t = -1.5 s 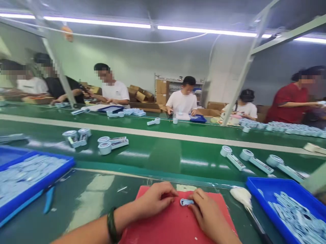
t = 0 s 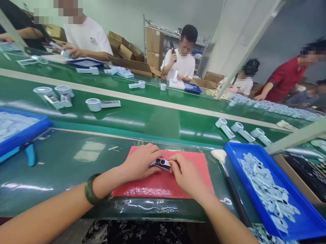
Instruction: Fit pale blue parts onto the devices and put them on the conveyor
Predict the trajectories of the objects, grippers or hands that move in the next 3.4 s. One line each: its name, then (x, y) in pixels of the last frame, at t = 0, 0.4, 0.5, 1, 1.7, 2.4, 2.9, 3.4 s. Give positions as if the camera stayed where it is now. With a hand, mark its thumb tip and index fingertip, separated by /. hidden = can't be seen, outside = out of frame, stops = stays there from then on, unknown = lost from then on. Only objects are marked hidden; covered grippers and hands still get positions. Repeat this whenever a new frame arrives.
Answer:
pale blue handheld fan body: (159, 165) (169, 169) (170, 171) (174, 178) (170, 141) (168, 118) stops
pale blue handheld fan body: (102, 104) (102, 104) (102, 104) (102, 104) (116, 104) (127, 105) (131, 115) (161, 161)
left hand: (161, 167)/(161, 160) (164, 167)/(164, 163) (162, 170)/(165, 170) (157, 184)/(159, 177) unknown

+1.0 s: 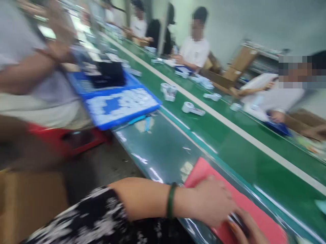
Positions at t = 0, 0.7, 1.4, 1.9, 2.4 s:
pale blue handheld fan body: (237, 223) (242, 175) (245, 148) stops
pale blue handheld fan body: (193, 109) (202, 112) (210, 115) (238, 139) (247, 201)
right hand: (221, 199)/(215, 189) outside outside unknown

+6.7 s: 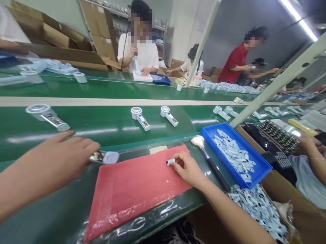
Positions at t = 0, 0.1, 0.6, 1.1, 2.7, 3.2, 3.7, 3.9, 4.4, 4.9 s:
pale blue handheld fan body: (99, 157) (117, 168) (144, 175) (154, 182) (132, 121) stops
pale blue handheld fan body: (47, 117) (47, 117) (47, 117) (47, 117) hidden (88, 116) (146, 188) (148, 184) (142, 185) (147, 197)
small pale blue cover piece: (171, 161) (173, 163) (150, 173) (156, 179) hidden hidden hidden hidden hidden hidden
small pale blue cover piece: hidden hidden hidden hidden hidden (217, 132) (182, 166) (173, 165) (148, 181) (150, 193)
left hand: (85, 158)/(92, 158) (98, 169)/(108, 171) (148, 182)/(148, 168) (148, 186)/(147, 182) unknown
right hand: (173, 163)/(170, 160) (177, 165)/(173, 162) (162, 176)/(159, 176) (156, 181)/(156, 179) (225, 138)/(222, 135) (218, 134)/(216, 135) (185, 167)/(182, 167) (179, 170)/(175, 170) (152, 181)/(152, 184) (150, 195)/(142, 184)

